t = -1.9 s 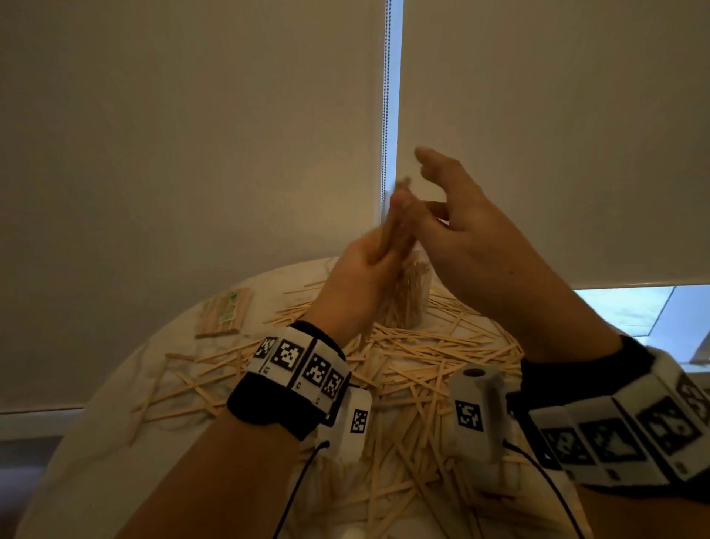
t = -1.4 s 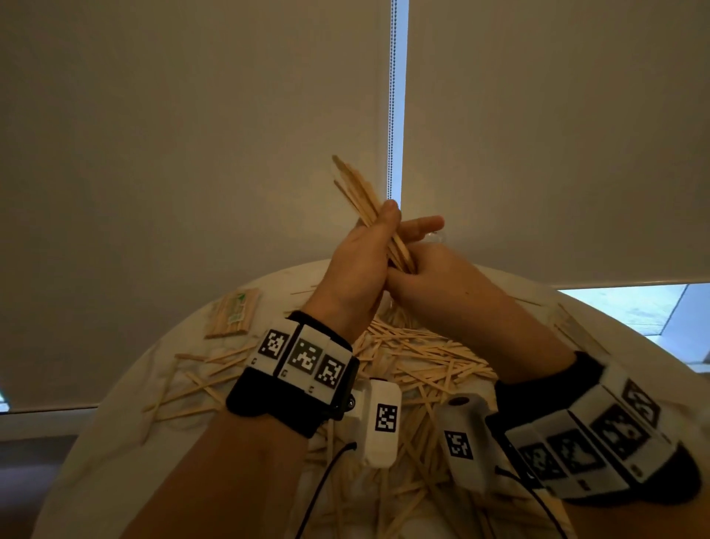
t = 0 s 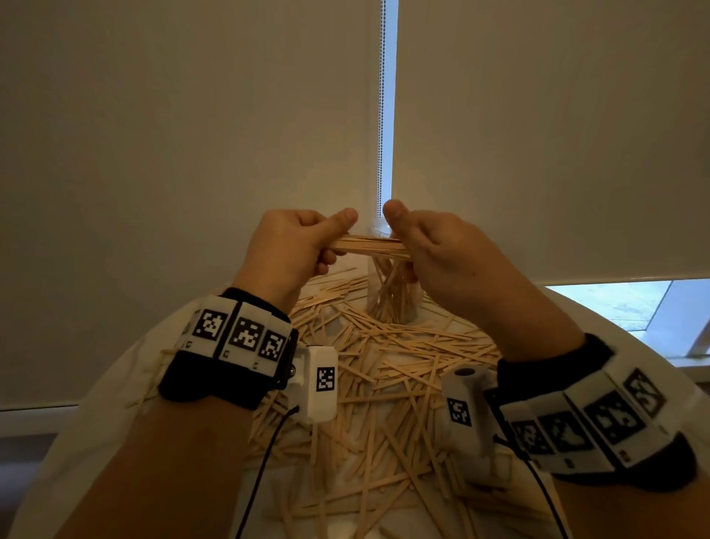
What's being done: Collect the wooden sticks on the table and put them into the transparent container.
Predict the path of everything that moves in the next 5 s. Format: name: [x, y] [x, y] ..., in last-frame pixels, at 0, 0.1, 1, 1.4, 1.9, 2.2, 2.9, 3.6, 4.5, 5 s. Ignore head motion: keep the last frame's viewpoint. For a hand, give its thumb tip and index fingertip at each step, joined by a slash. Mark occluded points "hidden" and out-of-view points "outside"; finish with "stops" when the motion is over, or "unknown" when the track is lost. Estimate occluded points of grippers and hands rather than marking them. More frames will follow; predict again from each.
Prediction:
bundle of wooden sticks: [367, 246] [371, 246] [402, 251] [400, 262] hidden hidden hidden hidden hidden hidden
left hand: [354, 208]/[349, 235] [363, 213]/[364, 237] [419, 261]/[374, 223] [416, 263]/[372, 227] [415, 267]/[350, 229] [380, 322]/[347, 324] outside [389, 493]/[352, 488] [372, 478]/[354, 462] [385, 371]/[385, 390]
right hand: [385, 203]/[392, 257] [388, 209]/[402, 265] [393, 229]/[404, 227] [379, 215]/[398, 222] [394, 202]/[400, 216] [440, 304]/[459, 309] outside outside/[474, 490] [544, 459]/[534, 471] [483, 389]/[483, 404]

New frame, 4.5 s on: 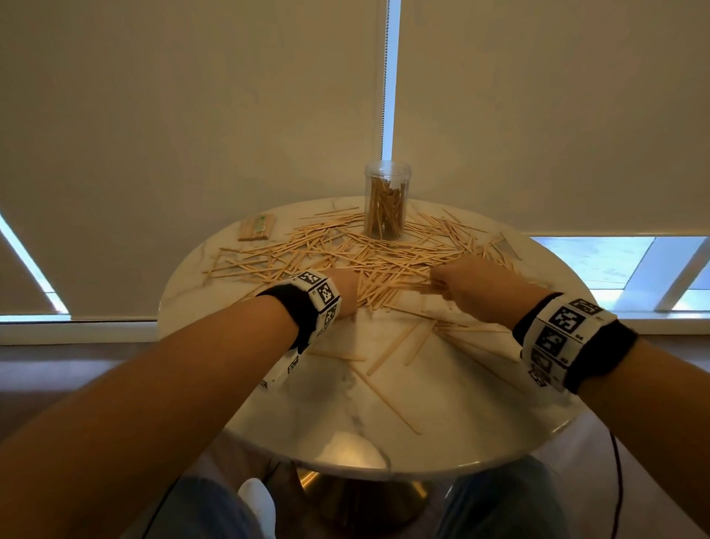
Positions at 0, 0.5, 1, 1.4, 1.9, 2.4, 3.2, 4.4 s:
bundle of wooden sticks: hidden [356, 239] [363, 226] [370, 222] [380, 226] [360, 237] [343, 316] [345, 302]
left hand: [354, 300]/[345, 298] [363, 237]/[364, 254] [371, 204]/[384, 220] [383, 202]/[391, 231] [396, 216]/[402, 233] [386, 219]/[378, 250] [339, 326]/[332, 326] [340, 310]/[328, 313]
right hand: [449, 287]/[442, 292] [410, 236]/[410, 244] [363, 239]/[367, 243] [383, 168]/[403, 146] [394, 198]/[414, 163] [385, 184]/[401, 144] [454, 352]/[448, 342] [428, 323]/[426, 320]

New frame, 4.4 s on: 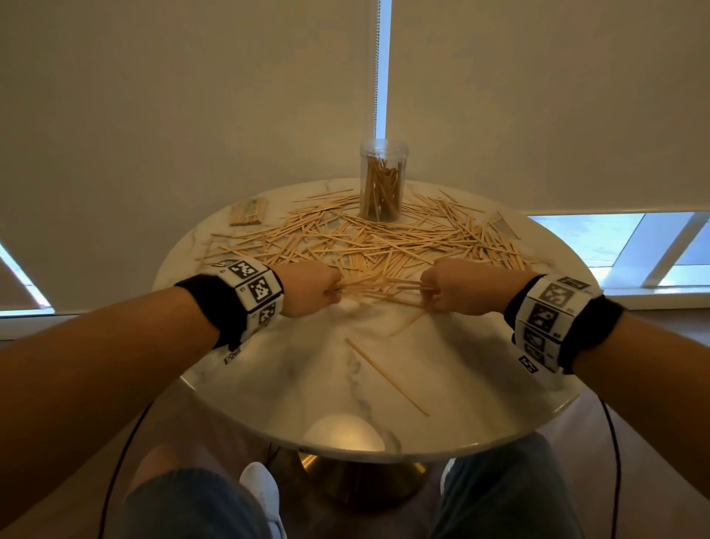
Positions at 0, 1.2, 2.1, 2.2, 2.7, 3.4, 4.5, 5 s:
bundle of wooden sticks: [346, 286] [381, 335] [371, 225] [366, 224] [351, 216] [317, 186] [371, 209] [371, 224]
left hand: [341, 294]/[329, 297] [378, 346]/[372, 339] [386, 221]/[388, 236] [383, 214]/[384, 228] [359, 197]/[372, 220] [324, 165]/[334, 182] [395, 198]/[397, 215] [401, 202]/[398, 225]
right hand: [431, 305]/[428, 302] [521, 236]/[554, 254] [455, 255]/[454, 274] [443, 241]/[439, 260] [359, 235]/[350, 236] [351, 262]/[351, 264] [363, 161]/[387, 133] [355, 148]/[372, 135]

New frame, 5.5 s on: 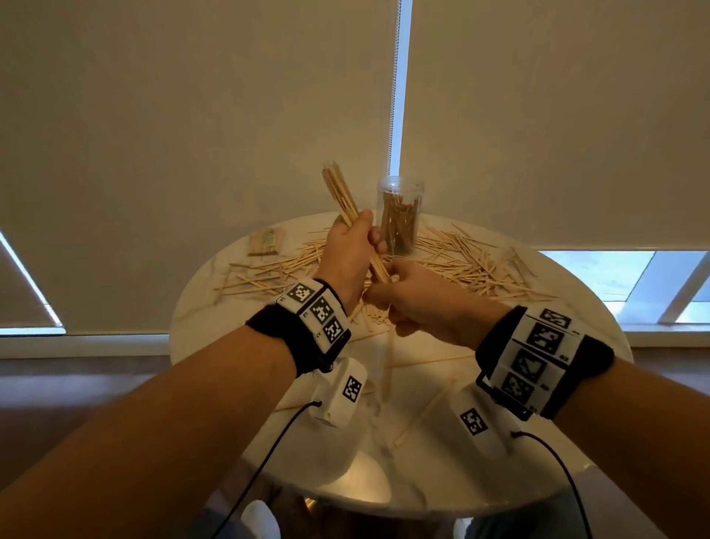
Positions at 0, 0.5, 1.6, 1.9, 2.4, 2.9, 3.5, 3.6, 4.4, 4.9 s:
bundle of wooden sticks: [356, 224] [350, 227] [378, 279] [388, 275] [385, 263] [384, 277] [397, 230] [418, 193] [400, 203] [400, 214]
left hand: [368, 213]/[369, 221] [370, 219]/[381, 232] [398, 247]/[391, 269] [397, 256]/[390, 276] [385, 229]/[394, 255] [393, 253]/[390, 277] [367, 202]/[391, 238] [364, 199]/[385, 228] [418, 203]/[392, 194] [410, 211]/[385, 194]
right hand: [365, 298]/[371, 289] [356, 264]/[363, 238] [394, 298]/[405, 291] [400, 284]/[410, 282] [404, 261]/[418, 269] [397, 276]/[406, 274] [407, 192]/[431, 220] [430, 158]/[448, 185] [395, 185]/[403, 180] [395, 182]/[397, 186]

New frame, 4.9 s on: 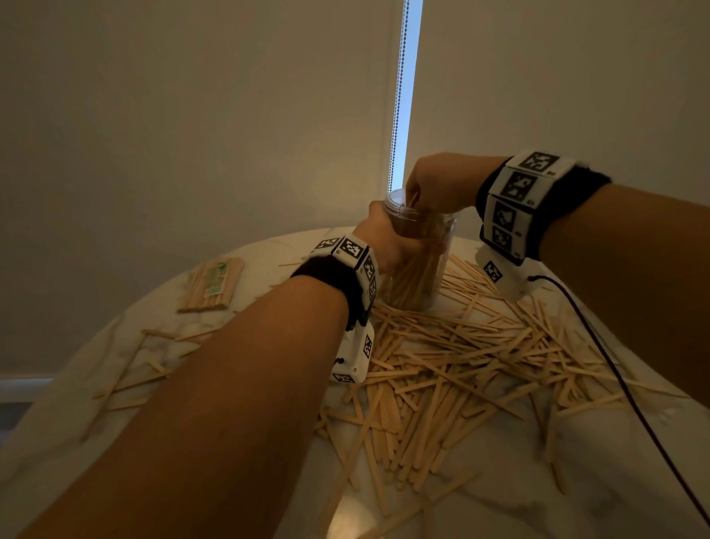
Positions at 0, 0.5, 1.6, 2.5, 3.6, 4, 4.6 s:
left hand: [438, 246]/[393, 213] [445, 249]/[409, 223] outside [449, 537]/[414, 518] [401, 494]/[344, 420] [372, 485]/[324, 427] [361, 435]/[336, 453]
right hand: [413, 198]/[413, 203] [405, 158]/[410, 176] outside [630, 502]/[642, 524] [442, 466]/[515, 470] [498, 478]/[533, 483] [529, 430]/[537, 462]

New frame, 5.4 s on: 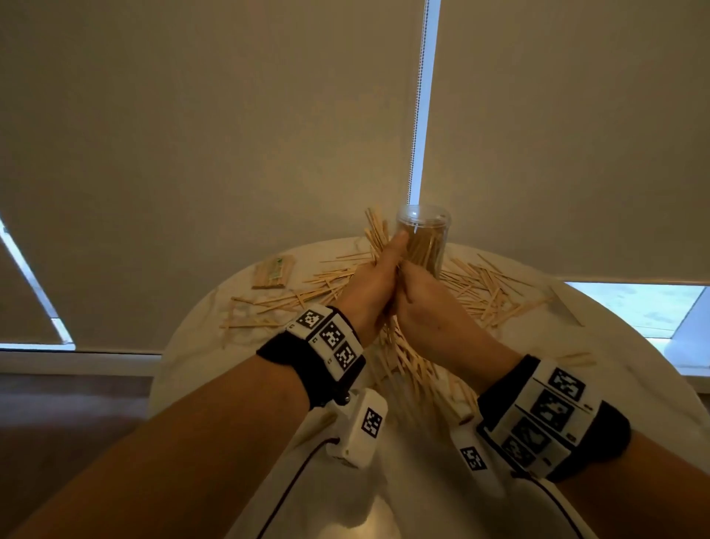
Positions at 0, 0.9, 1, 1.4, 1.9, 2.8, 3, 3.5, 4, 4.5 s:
bundle of wooden sticks: [386, 261] [358, 237] [357, 230] [350, 212] [377, 211] [428, 239] [399, 241] [369, 228] [376, 221] [380, 217]
left hand: [406, 232]/[419, 272] [356, 219]/[372, 231] [356, 216]/[368, 226] [356, 188]/[365, 208] [385, 186]/[391, 213] [450, 247]/[446, 257] [404, 177]/[415, 226] [344, 174]/[364, 204] [351, 181]/[377, 203] [360, 181]/[384, 201]
right hand: [389, 275]/[372, 274] [372, 263]/[371, 253] [372, 261]/[377, 253] [381, 271]/[383, 277] [401, 279]/[403, 263] [431, 188]/[416, 204] [428, 181]/[421, 176] [377, 290]/[383, 286] [390, 278]/[394, 281] [395, 257]/[399, 271]

